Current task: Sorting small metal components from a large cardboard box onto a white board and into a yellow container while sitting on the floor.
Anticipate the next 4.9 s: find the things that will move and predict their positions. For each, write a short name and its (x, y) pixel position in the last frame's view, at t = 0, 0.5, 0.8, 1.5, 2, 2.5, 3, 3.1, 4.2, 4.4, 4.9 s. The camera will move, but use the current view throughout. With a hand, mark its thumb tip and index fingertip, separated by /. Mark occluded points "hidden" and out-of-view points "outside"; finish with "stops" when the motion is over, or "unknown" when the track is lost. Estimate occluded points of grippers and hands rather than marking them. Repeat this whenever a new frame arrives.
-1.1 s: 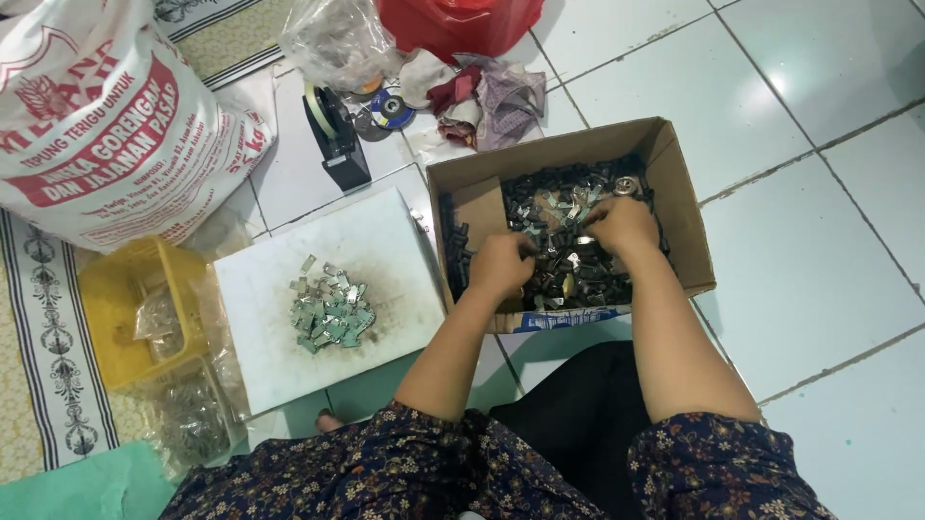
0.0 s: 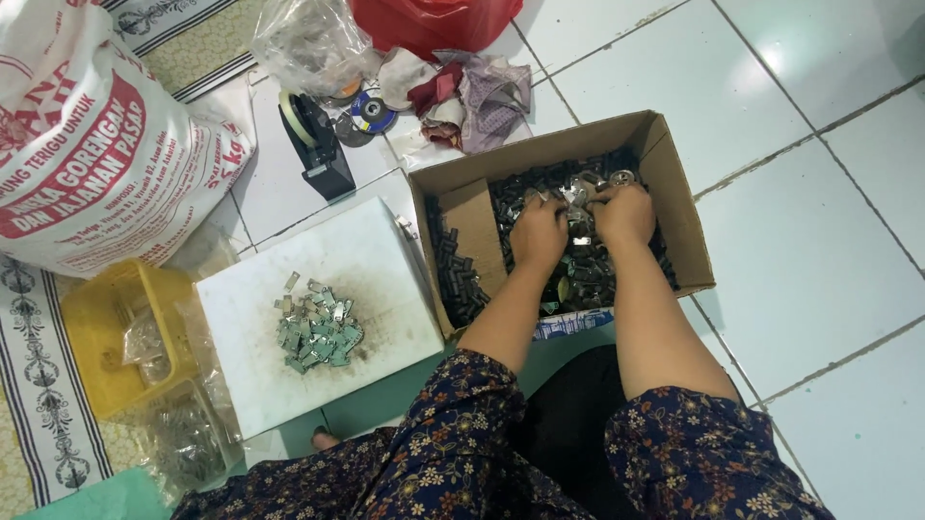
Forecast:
handful of small metal pieces: (578, 199) (580, 201) (579, 197) (575, 199) (546, 219) (546, 219) hidden hidden hidden hidden hidden
left hand: (561, 219)/(560, 210) (565, 209)/(573, 189) (561, 215)/(563, 194) (554, 203)/(548, 199) (543, 240)/(532, 233) stops
right hand: (600, 206)/(599, 198) (593, 201)/(588, 180) (595, 204)/(586, 189) (596, 203)/(589, 188) (588, 215)/(586, 198) (572, 210)/(569, 197) (578, 220)/(588, 205) (581, 217)/(588, 206) (582, 211)/(579, 203) (583, 208)/(580, 200) (589, 201)/(594, 196)

